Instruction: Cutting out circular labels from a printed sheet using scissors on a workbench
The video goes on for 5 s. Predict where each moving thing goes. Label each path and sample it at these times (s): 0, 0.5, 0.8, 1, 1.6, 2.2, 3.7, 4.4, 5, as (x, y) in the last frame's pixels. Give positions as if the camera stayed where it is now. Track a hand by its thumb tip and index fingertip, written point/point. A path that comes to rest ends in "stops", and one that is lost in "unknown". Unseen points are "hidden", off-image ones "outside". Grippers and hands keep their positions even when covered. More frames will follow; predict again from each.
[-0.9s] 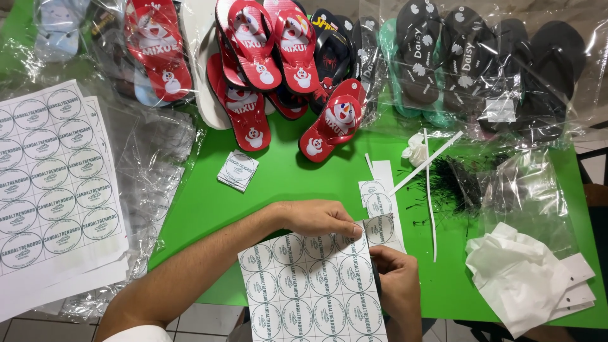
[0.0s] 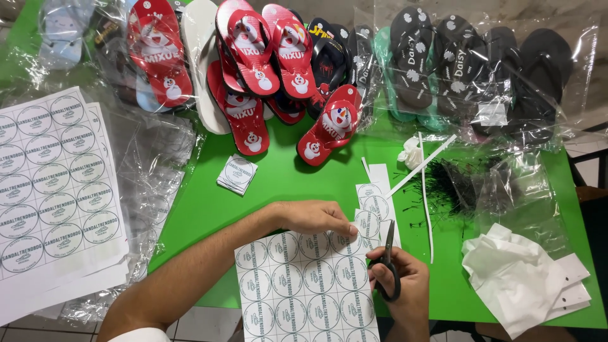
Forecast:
printed label sheet: (306, 294) (314, 292) (343, 283) (350, 280) (362, 238) (361, 230) (386, 190) (389, 169) (386, 157)
black-handled scissors: (387, 266) (392, 273) (429, 272) (440, 273) (447, 261) (444, 261) (432, 256) (421, 256) (370, 272)
left hand: (357, 233)/(329, 237) (357, 234)/(341, 248) (351, 200)/(347, 235) (342, 181)/(357, 231) (308, 157)/(373, 205) (301, 148)/(369, 174) (360, 213)/(365, 198) (363, 208)/(367, 198) (359, 201)/(362, 201)
right hand: (373, 267)/(369, 256) (367, 274)/(377, 259) (402, 266)/(414, 256) (414, 263)/(427, 258) (429, 249)/(441, 245) (423, 247)/(440, 243) (415, 239)/(429, 239) (401, 239)/(414, 239) (351, 285)/(356, 269)

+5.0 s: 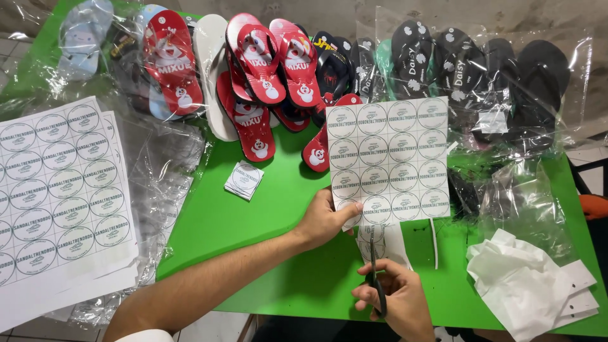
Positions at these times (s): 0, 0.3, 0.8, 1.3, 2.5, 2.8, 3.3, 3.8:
left hand: (363, 205)/(365, 205) (363, 209)/(362, 201) (363, 207)/(363, 204) (367, 219)/(367, 208) stops
right hand: (356, 288)/(360, 273) (363, 290)/(362, 274) (355, 278)/(357, 269) stops

